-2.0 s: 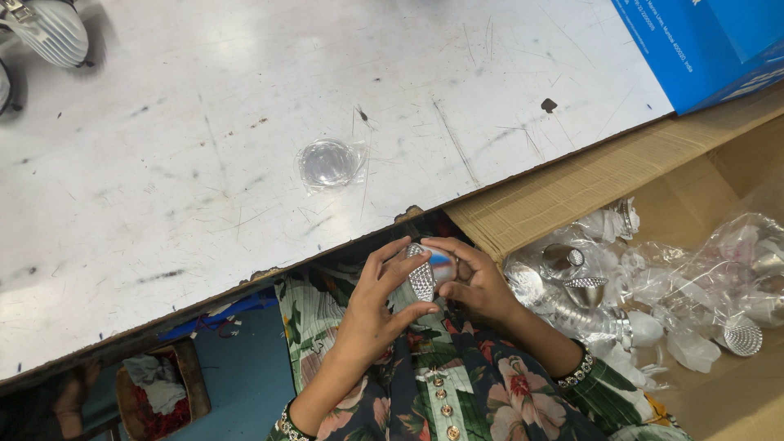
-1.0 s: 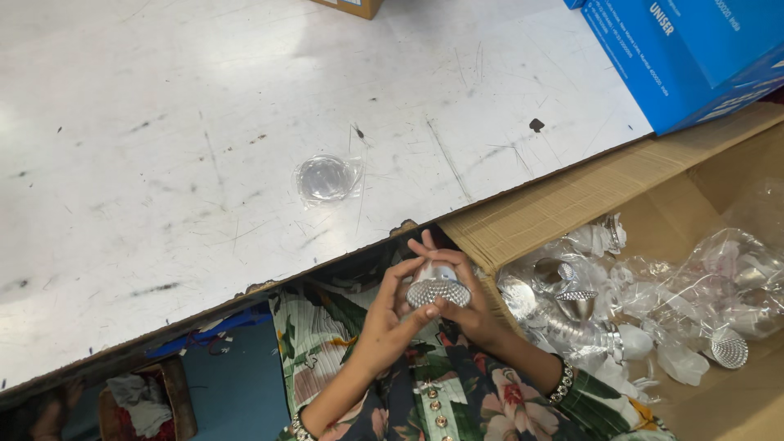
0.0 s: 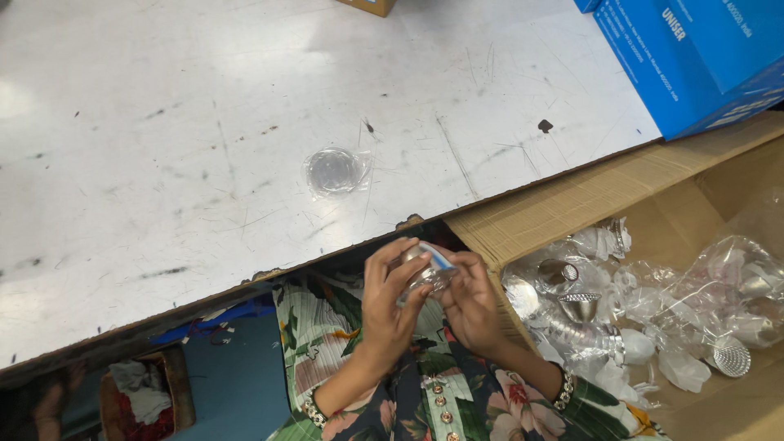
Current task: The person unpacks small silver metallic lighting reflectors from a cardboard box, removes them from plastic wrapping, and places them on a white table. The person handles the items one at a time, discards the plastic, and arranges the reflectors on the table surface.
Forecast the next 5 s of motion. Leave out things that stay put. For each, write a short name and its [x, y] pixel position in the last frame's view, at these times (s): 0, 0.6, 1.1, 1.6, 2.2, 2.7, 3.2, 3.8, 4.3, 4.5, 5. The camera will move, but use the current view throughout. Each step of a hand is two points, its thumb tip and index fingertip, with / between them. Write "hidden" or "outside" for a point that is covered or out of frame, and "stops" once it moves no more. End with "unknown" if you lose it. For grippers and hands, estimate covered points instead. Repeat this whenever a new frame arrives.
silver reflector cup: [430, 268] [432, 288] [350, 173] [281, 61] [297, 80] stops
silver reflector cup: [557, 274] [557, 274] [557, 274] [557, 274] [557, 274] [573, 274] [518, 279] [494, 279] [502, 273] [478, 271] [470, 271]
clear round lens: hidden hidden hidden hidden hidden hidden [340, 176] [430, 257] [435, 281] [416, 263] [459, 272]
left hand: [431, 284]/[423, 256] [426, 283]/[428, 260] [337, 176]/[324, 157] [278, 49]/[252, 57] [280, 169]/[276, 162] [322, 215]/[311, 177] [339, 203]/[336, 153] [413, 261]/[413, 248] [444, 322]/[448, 261] [433, 295]/[422, 236] [472, 315]/[469, 257]
right hand: [461, 271]/[450, 253] [444, 290]/[443, 254] [446, 251]/[432, 244] [412, 257]/[406, 248] [580, 269]/[576, 259] [563, 290]/[586, 259] [545, 299]/[532, 248] [536, 267]/[470, 263] [543, 263]/[477, 263] [499, 282]/[476, 245] [476, 289]/[464, 244]

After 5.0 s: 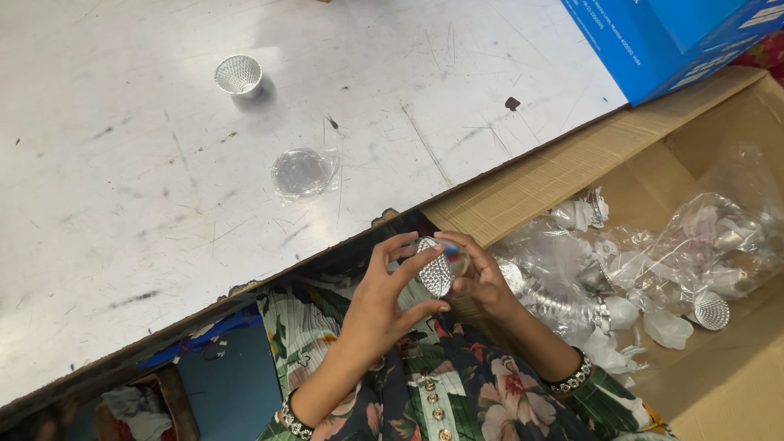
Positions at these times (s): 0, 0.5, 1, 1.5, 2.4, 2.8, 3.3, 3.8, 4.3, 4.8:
silver reflector cup: [439, 266] [438, 267] [437, 268] [444, 275] [438, 277] [426, 265] [421, 267] [401, 249] [228, 108] [232, 57]
clear round lens: [429, 267] [429, 268] [429, 270] [445, 276] hidden hidden hidden hidden hidden hidden
left hand: [448, 311]/[437, 250] [450, 308]/[441, 250] [450, 308]/[439, 250] [452, 306]/[449, 258] [431, 289]/[424, 249] [434, 288]/[430, 261] [431, 283]/[429, 263] [384, 247]/[387, 225] [212, 108]/[221, 119] [221, 54]/[216, 61]
right hand: [453, 281]/[437, 234] [451, 289]/[440, 236] [448, 292]/[436, 239] [439, 286]/[433, 240] [446, 285]/[446, 264] [446, 290]/[442, 254] [444, 292]/[445, 260] [444, 257]/[429, 234] [425, 255]/[415, 238] [423, 239]/[415, 227]

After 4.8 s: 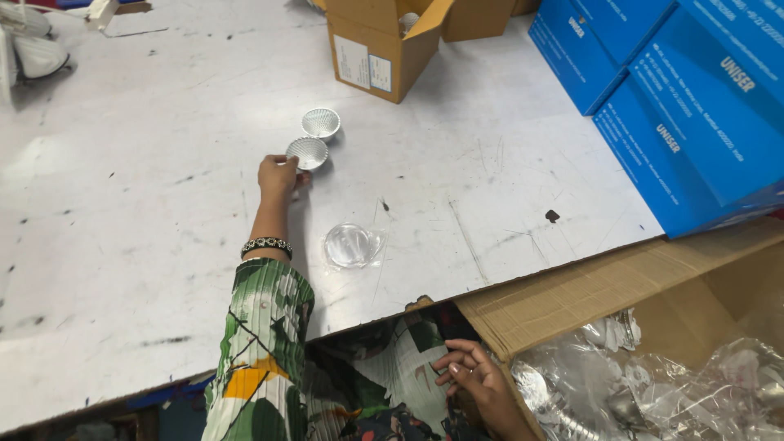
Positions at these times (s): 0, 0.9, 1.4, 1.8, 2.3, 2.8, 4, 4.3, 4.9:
silver reflector cup: [306, 154] [313, 177] stops
silver reflector cup: [622, 408] [622, 408] outside [637, 406] [575, 395] [487, 414] [492, 409] [480, 414] [483, 422]
clear round lens: hidden [339, 275] [333, 281] [397, 381] [463, 427] [438, 422] [443, 417] [448, 416] [477, 426]
left hand: [297, 150]/[290, 153] [340, 301]/[341, 252] [344, 302]/[339, 245] [369, 364]/[382, 327] outside/[450, 376] outside/[439, 391] outside/[423, 392] outside/[453, 407] outside/[479, 410]
right hand: [455, 364]/[447, 345] outside outside [649, 416]/[649, 408] [624, 394]/[573, 366] [526, 408]/[477, 367] outside/[503, 366] outside/[488, 373] outside/[482, 379]

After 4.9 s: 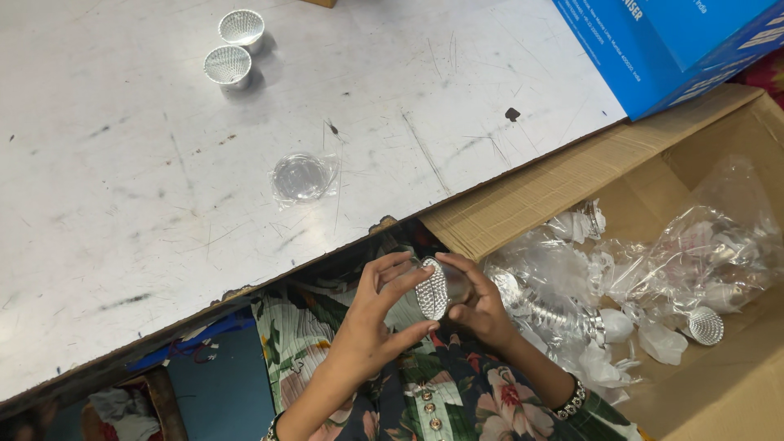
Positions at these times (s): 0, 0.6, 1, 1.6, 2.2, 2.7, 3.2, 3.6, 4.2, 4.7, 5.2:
silver reflector cup: [439, 288] [433, 292] [432, 289] [414, 298] [441, 303] [447, 311] [434, 283] [424, 280] [409, 281] [404, 271] [278, 91]
clear round lens: [430, 289] [423, 293] [423, 290] [413, 298] [441, 306] hidden hidden hidden hidden hidden hidden
left hand: [436, 330]/[430, 274] [437, 328]/[426, 270] [435, 327]/[425, 269] [427, 335]/[428, 282] [433, 318]/[425, 276] [437, 325]/[430, 289] [429, 294]/[421, 266] [434, 302]/[431, 277] [405, 266]/[406, 248] [417, 305]/[397, 250] [301, 112]/[269, 80]
right hand: [450, 314]/[440, 257] [442, 315]/[434, 263] [441, 313]/[433, 262] [433, 326]/[420, 263] [447, 304]/[442, 272] [450, 308]/[449, 288] [462, 285]/[453, 270] [449, 296]/[441, 270] [434, 291]/[427, 256] [432, 275]/[423, 259] [432, 267]/[421, 257]

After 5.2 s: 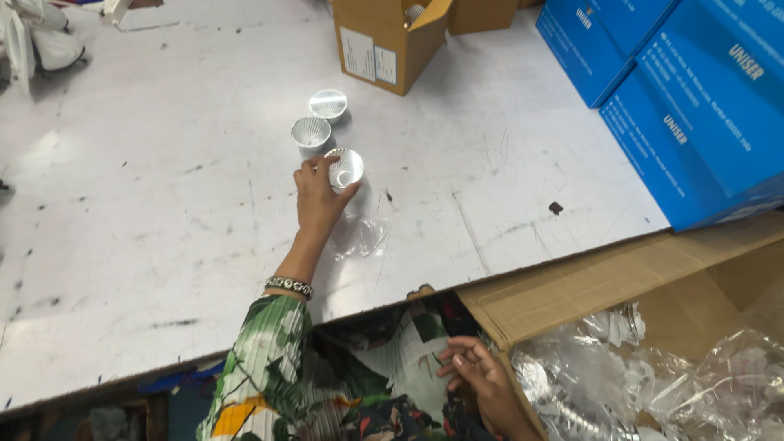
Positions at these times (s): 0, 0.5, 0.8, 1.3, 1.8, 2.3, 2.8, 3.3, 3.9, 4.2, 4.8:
silver reflector cup: [343, 169] [344, 134] [332, 126] [314, 123] stops
silver reflector cup: outside outside outside outside outside outside outside outside outside [580, 383] [576, 367]
crumpled clear plastic bag: [739, 374] [739, 374] [739, 374] [739, 374] [739, 374] [739, 374] [739, 374] [739, 374] [731, 364] [698, 353] [755, 405]
left hand: [359, 188]/[338, 159] [356, 146]/[339, 126] [341, 144]/[332, 122] [309, 132]/[316, 108] [281, 253]/[284, 244] [292, 303]/[291, 298] [295, 313]/[292, 309] [303, 299]/[296, 295] [309, 308]/[307, 304] [313, 314]/[311, 308] [325, 306]/[325, 296]
right hand: [459, 360]/[448, 345] [455, 348]/[445, 343] [455, 351]/[444, 346] [441, 348]/[434, 343] [464, 374]/[458, 366] outside outside outside [746, 425]/[782, 407] [566, 384]/[566, 369] [549, 358]/[563, 363]

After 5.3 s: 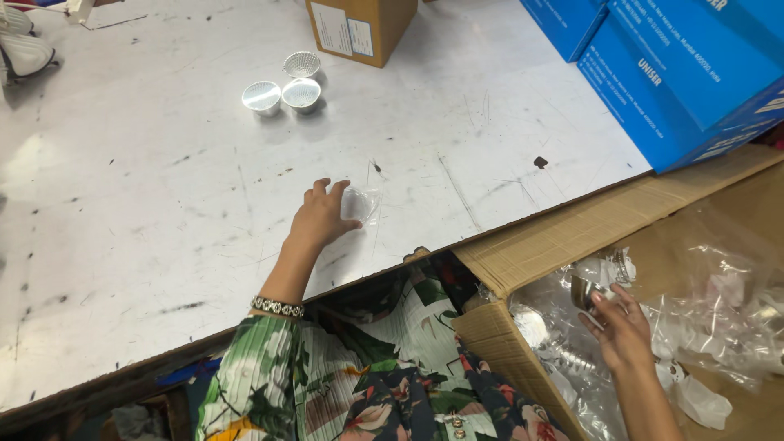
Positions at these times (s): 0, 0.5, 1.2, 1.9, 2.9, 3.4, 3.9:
silver reflector cup: [588, 292] [464, 302] [448, 331] [471, 323] [466, 303] [465, 305] [452, 312]
clear round lens: [354, 205] [352, 207] [442, 263] [429, 288] [465, 297] [464, 300] [456, 309]
left hand: [359, 228]/[345, 180] [354, 227]/[346, 185] [410, 262]/[419, 261] [421, 306]/[425, 255] [476, 339]/[472, 286] [475, 341]/[471, 288] [467, 342]/[472, 296]
right hand: [596, 298]/[609, 282] [474, 329]/[468, 279] [470, 358]/[465, 262] [506, 318]/[458, 289] [490, 305]/[473, 276] [486, 307]/[470, 278] [481, 316]/[458, 281]

